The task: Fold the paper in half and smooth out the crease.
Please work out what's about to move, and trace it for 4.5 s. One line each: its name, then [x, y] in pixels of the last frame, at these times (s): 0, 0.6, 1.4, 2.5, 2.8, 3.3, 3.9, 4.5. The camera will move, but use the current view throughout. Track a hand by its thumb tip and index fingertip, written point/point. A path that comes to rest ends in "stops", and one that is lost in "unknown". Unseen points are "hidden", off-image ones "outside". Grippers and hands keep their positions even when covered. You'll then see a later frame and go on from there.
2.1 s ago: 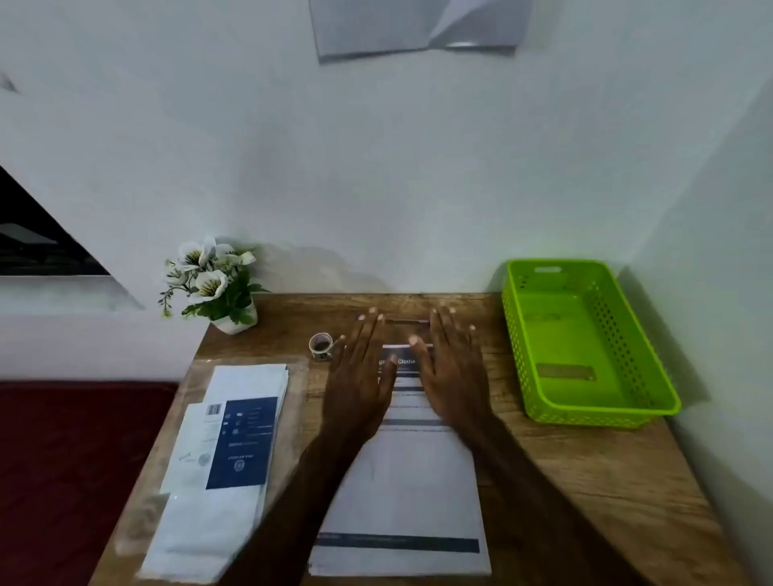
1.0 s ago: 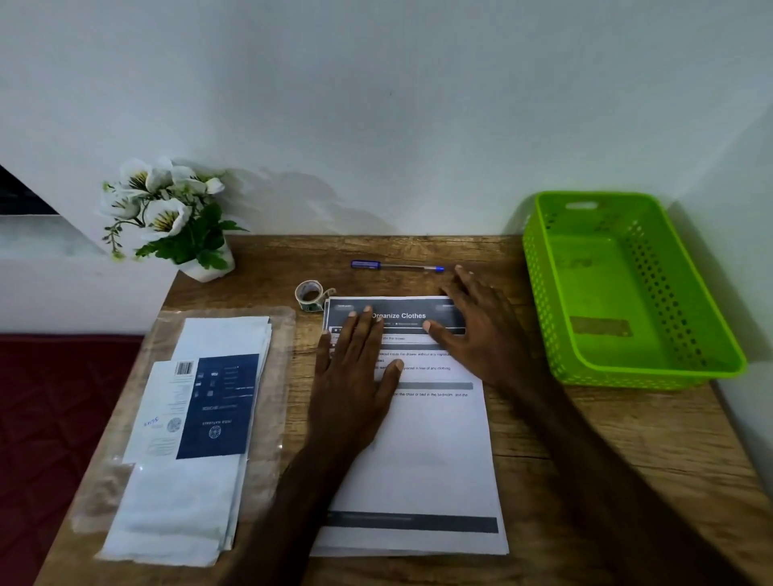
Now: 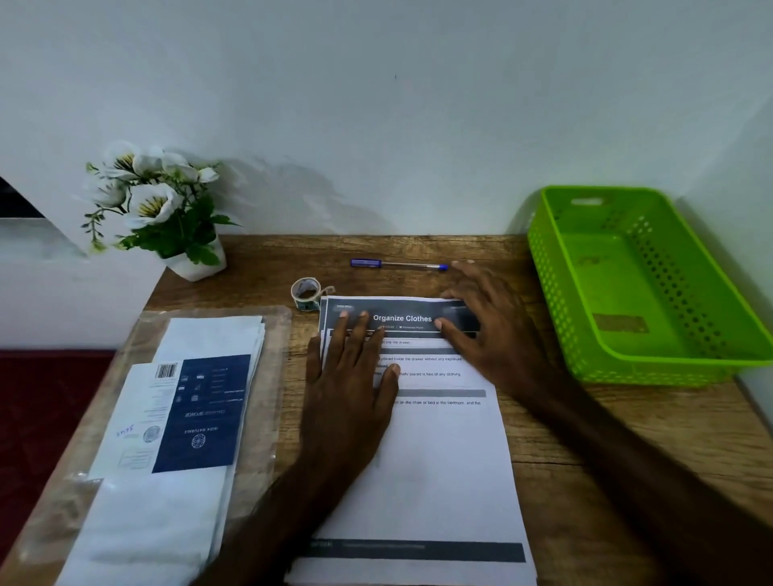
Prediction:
printed paper sheet: [417, 433] [413, 437] [418, 457] [417, 446] [418, 440] [419, 438] [402, 439] [406, 415]
left hand: [392, 364]/[377, 321] [350, 361]/[335, 333] [387, 391]/[390, 348] [398, 393]/[393, 349] [399, 392]/[391, 347] [398, 386]/[383, 339] [383, 403]/[353, 327] [364, 376]/[357, 342]
right hand: [440, 321]/[444, 293] [449, 336]/[455, 332] [453, 377]/[453, 371] [420, 387]/[433, 370] [410, 394]/[428, 352] [415, 397]/[434, 355] [430, 410]/[453, 362] [439, 375]/[444, 339]

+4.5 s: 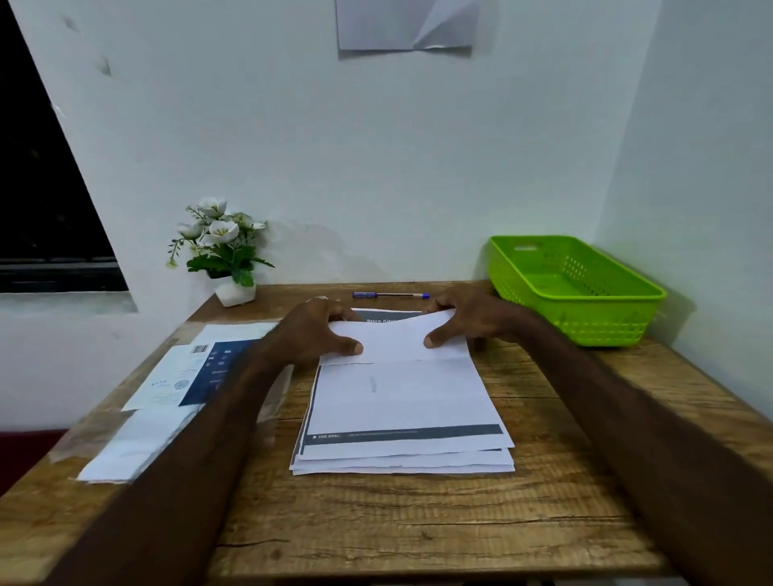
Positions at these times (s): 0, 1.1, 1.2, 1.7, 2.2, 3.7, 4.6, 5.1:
printed paper sheet: [399, 381] [399, 358] [398, 355] [395, 368] [394, 371] [395, 366] [393, 340] [393, 348]
left hand: [363, 349]/[358, 328] [348, 320]/[362, 308] [346, 319]/[365, 306] [354, 341]/[368, 336] [368, 367]/[374, 338] [373, 366]/[367, 325] [355, 321]/[362, 308] [371, 333]/[355, 354]
right hand: [425, 348]/[428, 325] [445, 314]/[449, 324] [448, 316]/[437, 316] [438, 342]/[430, 337] [398, 345]/[394, 338] [415, 356]/[434, 330] [436, 321]/[439, 322] [445, 349]/[441, 347]

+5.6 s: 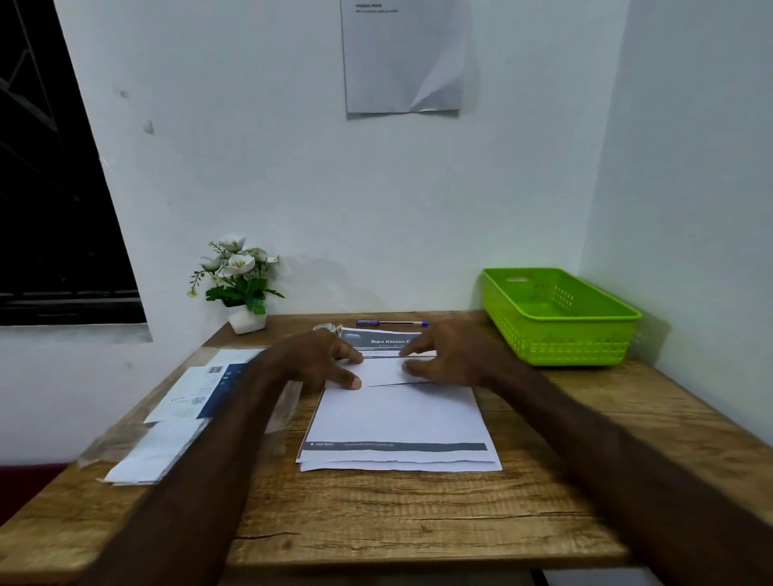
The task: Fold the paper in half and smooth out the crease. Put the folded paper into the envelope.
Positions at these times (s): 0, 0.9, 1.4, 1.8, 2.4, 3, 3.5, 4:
left hand: [358, 381]/[362, 355] [359, 382]/[360, 361] [358, 381]/[361, 360] [350, 377]/[361, 356] [319, 362]/[348, 342] [247, 346]/[250, 342] [254, 347]/[261, 341] [251, 340]/[260, 336]
right hand: [407, 363]/[403, 358] [448, 357]/[478, 371] [441, 352]/[464, 367] [376, 377]/[373, 357] [395, 377]/[427, 364] [335, 374]/[332, 369] [219, 472]/[221, 444] [205, 469]/[217, 460]

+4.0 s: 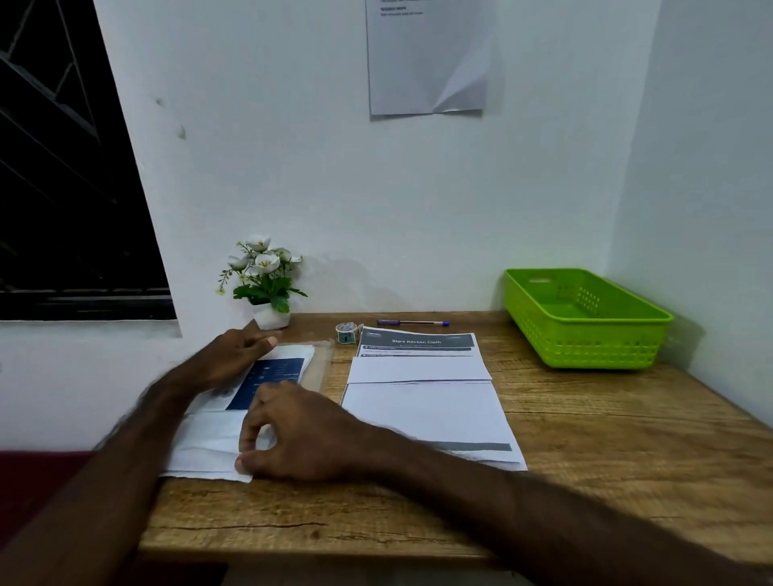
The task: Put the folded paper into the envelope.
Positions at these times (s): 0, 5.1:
long white envelope: [220, 425] [395, 252]
left hand: [276, 338]/[285, 334] [310, 222]/[346, 249]
right hand: [235, 460]/[246, 452] [435, 159]/[437, 169]

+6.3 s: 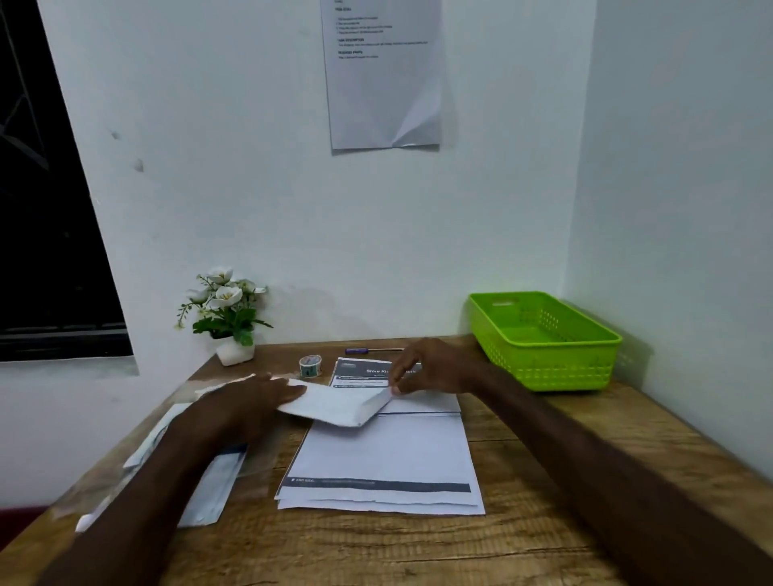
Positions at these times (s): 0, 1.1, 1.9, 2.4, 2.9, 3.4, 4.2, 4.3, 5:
printed paper sheet: [411, 402] [412, 404] [402, 364] [408, 320] [434, 367] [430, 379] [444, 383] [441, 385] [428, 400]
long white envelope: [308, 400] [281, 404] [278, 405] [278, 405] [275, 403] stops
left hand: [270, 409]/[306, 380] [390, 423]/[358, 404] [377, 413]/[350, 409] [374, 407]/[353, 410] [364, 411]/[341, 415] [352, 401]/[341, 407] [383, 424]/[355, 415] [382, 425]/[355, 416] [363, 415]/[347, 417]
right hand: [395, 388]/[391, 384] [420, 415]/[438, 391] [432, 349]/[437, 351] [444, 309]/[443, 308] [474, 328]/[482, 334] [479, 343]/[492, 352] [487, 336]/[501, 342] [485, 338]/[499, 342] [477, 356]/[489, 364]

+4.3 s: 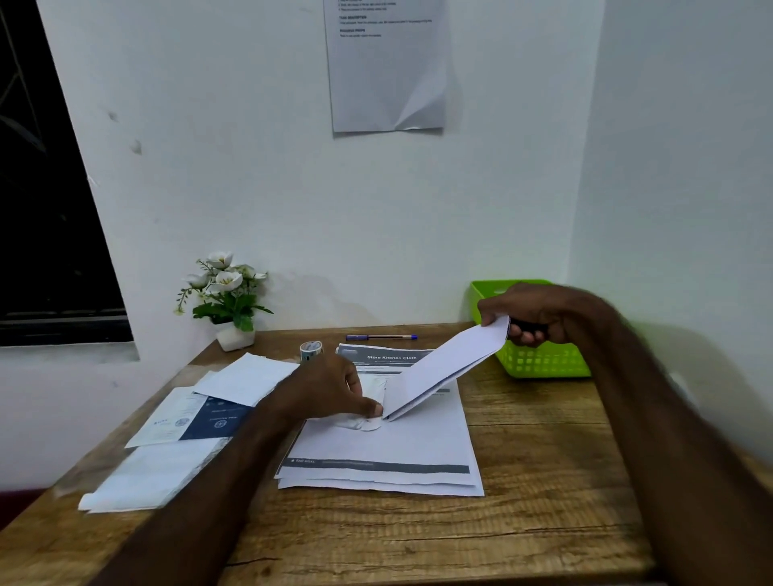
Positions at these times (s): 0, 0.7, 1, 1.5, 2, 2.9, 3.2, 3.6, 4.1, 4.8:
printed paper sheet: [442, 369] [429, 383] [422, 380] [411, 384] [412, 385] [397, 387] [394, 385] [391, 390] hidden hidden
long white envelope: [273, 385] [274, 385] [273, 384] [275, 383] [276, 382] [279, 385] [282, 384] [287, 384] [297, 390] [285, 394]
left hand: [383, 409]/[355, 400] [364, 399]/[348, 401] [356, 384]/[341, 388] [363, 384]/[350, 391] [359, 377]/[351, 390] [361, 376]/[349, 390] [364, 375]/[354, 389] [369, 376]/[359, 390] [381, 376]/[371, 391] [380, 384]/[375, 386]
right hand: [487, 323]/[501, 327] [479, 342]/[490, 349] [472, 344]/[482, 349] [435, 357]/[446, 367] [449, 365]/[457, 369] [424, 375]/[430, 379] [413, 373]/[417, 376] [399, 374]/[410, 378] [399, 374]/[409, 388] [418, 381]/[414, 383]

